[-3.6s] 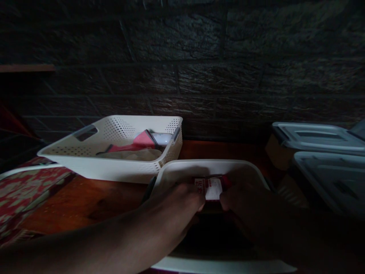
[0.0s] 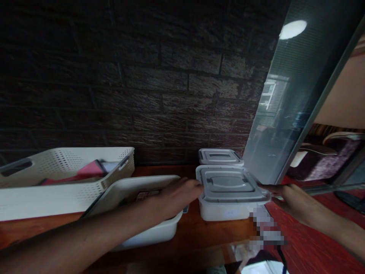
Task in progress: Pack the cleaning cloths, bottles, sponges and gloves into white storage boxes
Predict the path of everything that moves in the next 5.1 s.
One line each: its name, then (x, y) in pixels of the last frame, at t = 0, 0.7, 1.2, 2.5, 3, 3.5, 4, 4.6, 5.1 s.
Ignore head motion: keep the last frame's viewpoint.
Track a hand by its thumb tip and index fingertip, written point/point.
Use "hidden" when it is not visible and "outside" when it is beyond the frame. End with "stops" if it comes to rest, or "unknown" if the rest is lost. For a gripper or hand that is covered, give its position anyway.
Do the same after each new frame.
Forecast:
white storage box: (140, 221) (140, 221) (140, 221) (140, 221) (131, 250) (132, 255) (135, 253) (136, 258) (133, 247)
large grey box lid: (229, 183) (188, 140) (143, 194) (137, 207) (136, 209) (137, 209) (138, 208) (139, 211) (136, 207)
left hand: (198, 195)/(205, 200) (134, 124)/(137, 113) (103, 177)/(111, 168) (97, 211)/(99, 213) (94, 211)/(104, 205) (91, 215)/(102, 200) (88, 219)/(102, 204) (85, 229)/(100, 206) (90, 218)/(101, 203)

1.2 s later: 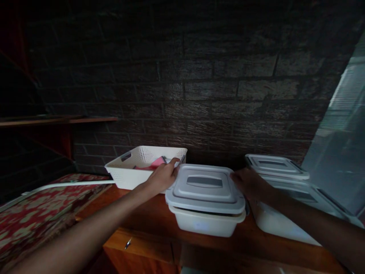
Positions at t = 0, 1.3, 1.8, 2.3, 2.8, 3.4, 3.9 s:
white storage box: (206, 221) (206, 221) (201, 230) (203, 233) (204, 233) (206, 237) (204, 228)
large grey box lid: (205, 186) (202, 196) (202, 198) (203, 198) (203, 198) (204, 200) (203, 196)
left hand: (179, 168)/(181, 162) (179, 192)/(175, 194) (177, 191)/(178, 189) (177, 194)/(177, 185) (175, 196)/(176, 188) (173, 202)/(176, 190) (177, 196)/(177, 187)
right hand: (233, 174)/(236, 187) (232, 202)/(233, 207) (235, 204)/(231, 188) (236, 209)/(235, 188) (237, 209)/(236, 189) (238, 210)/(237, 190) (234, 203)/(235, 190)

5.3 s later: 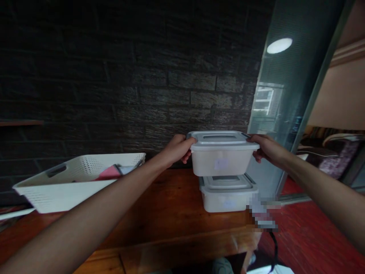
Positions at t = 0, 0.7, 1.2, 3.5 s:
white storage box: (221, 160) (230, 172) (230, 174) (235, 179)
large grey box lid: (221, 139) (229, 153) (229, 154) (235, 156)
left hand: (195, 142)/(193, 150) (210, 155)/(208, 162) (211, 157)/(209, 165) unknown
right hand: (247, 141)/(250, 146) (254, 156)/(254, 159) (254, 158)/(252, 160) (219, 210)/(209, 190)

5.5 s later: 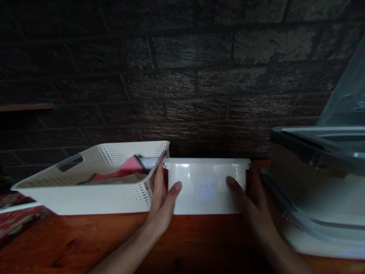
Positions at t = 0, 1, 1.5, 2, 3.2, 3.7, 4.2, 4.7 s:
small white storage box: (206, 187) (209, 200) outside hidden hidden hidden hidden hidden
small grey box lid: (206, 160) (207, 161) (206, 181) (200, 230) (196, 233) (196, 233) (196, 230) (200, 175)
left hand: (179, 181)/(165, 158) (178, 184)/(161, 159) (161, 204)/(159, 182) (128, 246)/(132, 236) (127, 227)/(144, 221) (112, 233)/(135, 210) (120, 237)/(143, 217) (71, 170)/(110, 155)

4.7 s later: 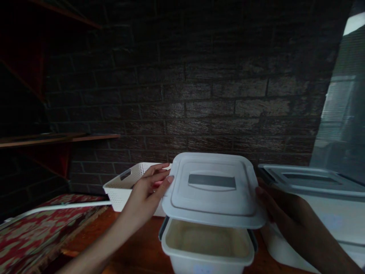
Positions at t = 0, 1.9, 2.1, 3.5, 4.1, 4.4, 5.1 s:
small grey box lid: (212, 186) (299, 176) (292, 174) stops
pink cleaning cloth: (158, 181) (158, 181) hidden (155, 184) (161, 162) (169, 162) (207, 169)
left hand: (172, 179)/(177, 174) (258, 169)/(268, 169) (231, 154)/(234, 151) (163, 178)/(163, 175) unknown
right hand: (259, 194)/(253, 198) outside/(353, 176) outside (157, 176)/(160, 177) (156, 144)/(157, 147) (176, 126)/(177, 127) (236, 131)/(238, 143)

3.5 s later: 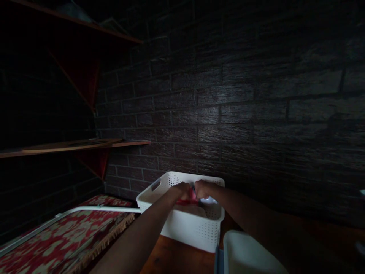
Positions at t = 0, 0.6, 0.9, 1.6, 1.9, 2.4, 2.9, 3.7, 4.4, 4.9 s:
pink cleaning cloth: (188, 198) (199, 175) (213, 175) (296, 200) (307, 199) (305, 175) (302, 163) (300, 166) (294, 158) (295, 167)
right hand: (190, 189)/(193, 189) (193, 152)/(193, 155) (222, 132)/(220, 133) (361, 141)/(356, 160) outside/(358, 165) outside/(355, 145) (364, 120)/(348, 127) outside outside/(354, 113) outside/(355, 120)

